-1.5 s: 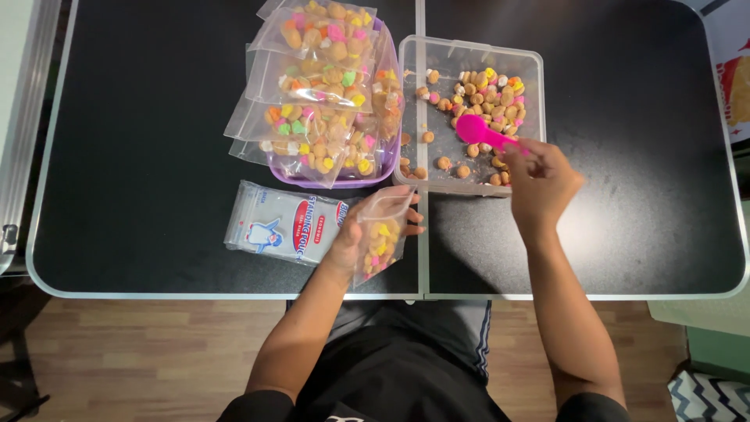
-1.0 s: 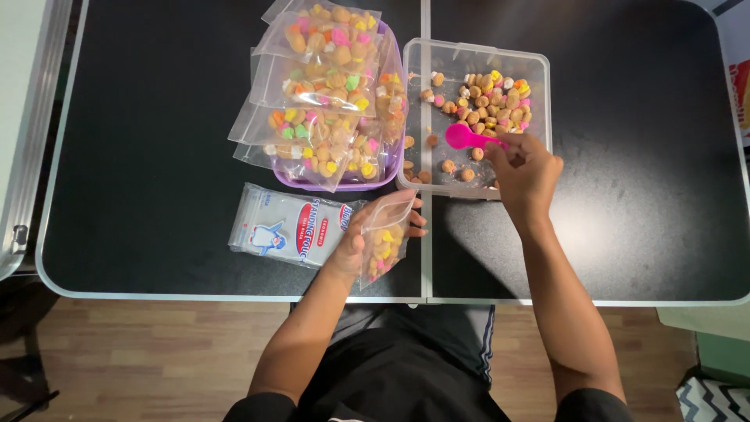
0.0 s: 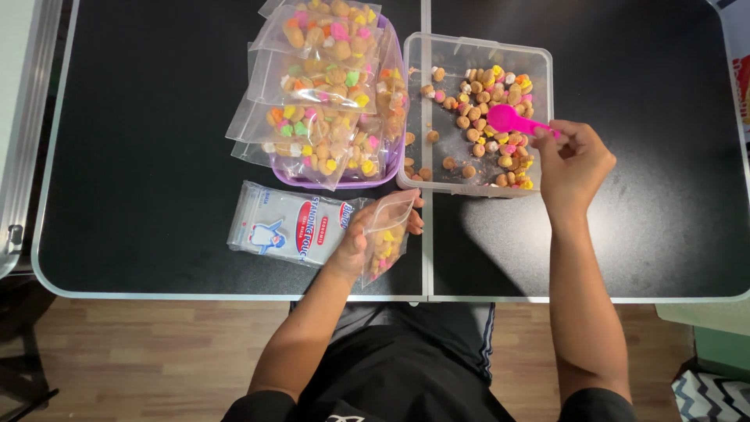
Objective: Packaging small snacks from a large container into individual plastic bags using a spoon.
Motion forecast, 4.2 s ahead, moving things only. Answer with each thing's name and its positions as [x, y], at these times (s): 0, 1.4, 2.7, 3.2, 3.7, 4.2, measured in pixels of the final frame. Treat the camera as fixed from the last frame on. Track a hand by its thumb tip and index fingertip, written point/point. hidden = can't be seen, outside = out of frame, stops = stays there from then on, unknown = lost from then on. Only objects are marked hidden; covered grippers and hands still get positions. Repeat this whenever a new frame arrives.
pink plastic spoon: [516, 122] [443, 94] [428, 188] [429, 200] [487, 103] [458, 73]
small biscuit with white icing: [428, 91] hidden [404, 188] hidden hidden hidden
left hand: [356, 246]/[414, 196] [357, 228]/[414, 191] [358, 213]/[416, 194] [355, 232]/[419, 207] [360, 231]/[419, 196] [369, 235]/[419, 201]
right hand: [537, 129]/[548, 124] [462, 91]/[464, 85] [465, 194]/[470, 186] [470, 205]/[464, 212] [512, 109]/[519, 105] [473, 69]/[479, 68]

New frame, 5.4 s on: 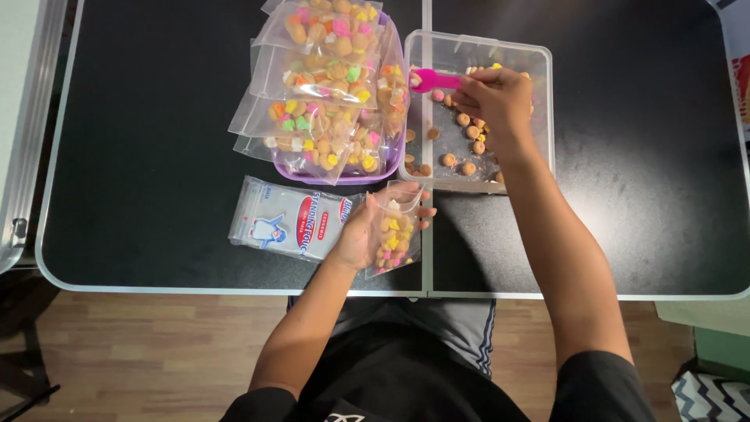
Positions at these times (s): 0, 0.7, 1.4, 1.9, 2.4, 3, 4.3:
pink plastic spoon: [439, 80] [431, 186] [510, 180] [523, 175] stops
small clear zip bag of snacks: [394, 231] [396, 236] [396, 247] [416, 267] [431, 242] [418, 250] [425, 278]
small biscuit with white icing: [416, 80] [414, 187] hidden hidden hidden hidden hidden
left hand: [370, 197]/[416, 188] [373, 195]/[423, 191] [352, 229]/[422, 198] [402, 253]/[434, 246] [423, 256]/[425, 226] [437, 279]/[425, 233] [433, 261]/[432, 241]
right hand: [459, 77]/[461, 78] [466, 192]/[474, 182] [537, 181]/[544, 179] [465, 246]/[464, 235] [451, 244]/[445, 236] [456, 274]/[447, 228] [451, 285]/[440, 227]

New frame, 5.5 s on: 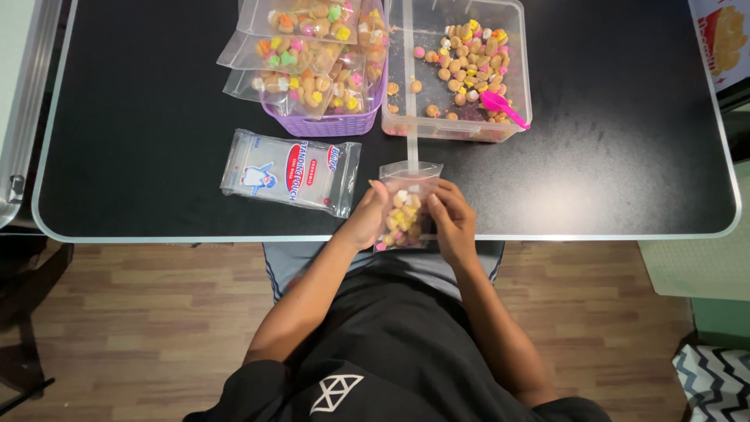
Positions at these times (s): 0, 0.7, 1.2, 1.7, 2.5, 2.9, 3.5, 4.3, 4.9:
small clear zip bag of snacks: [405, 209] [412, 203] [408, 207] [407, 208] [401, 228] [403, 200] [402, 160] [400, 173] [376, 179]
left hand: [379, 175]/[426, 178] [400, 175]/[421, 171] [408, 193]/[413, 182] [378, 169]/[421, 162] [402, 239]/[432, 177] [380, 243]/[425, 164] [426, 199]/[404, 132] [415, 219]/[402, 147] [335, 152]/[393, 131]
right hand: [431, 198]/[423, 190] [438, 193]/[424, 181] [430, 197]/[429, 176] [430, 205]/[443, 171] [429, 224]/[433, 227] [483, 168]/[506, 144] [507, 112]/[515, 115] [506, 100]/[499, 103] [509, 92]/[503, 92]

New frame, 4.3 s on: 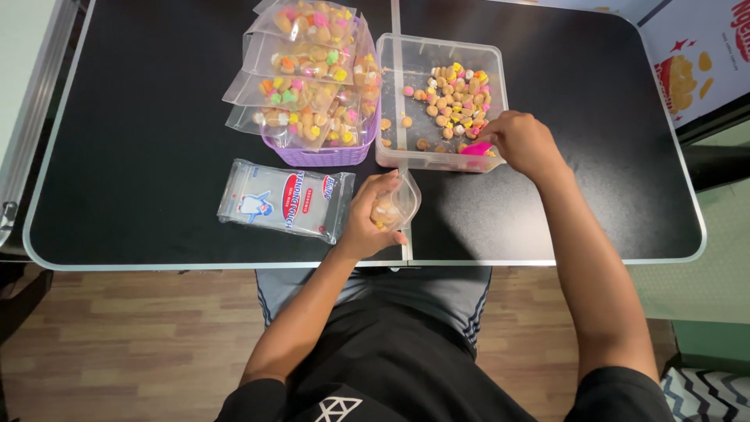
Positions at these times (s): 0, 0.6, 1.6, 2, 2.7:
pink plastic spoon: [482, 148] [481, 140] [410, 162] [453, 121] [475, 124]
small clear zip bag of snacks: [394, 204] [371, 210] [379, 221] stops
left hand: [408, 248]/[395, 180] [332, 185]/[387, 165] [352, 177]/[415, 193] [351, 183]/[404, 191] [340, 192]/[406, 187]
right hand: [490, 137]/[484, 139] [492, 129]/[486, 130] [420, 151]/[417, 152] [468, 110]/[466, 114] [482, 119]/[481, 118]

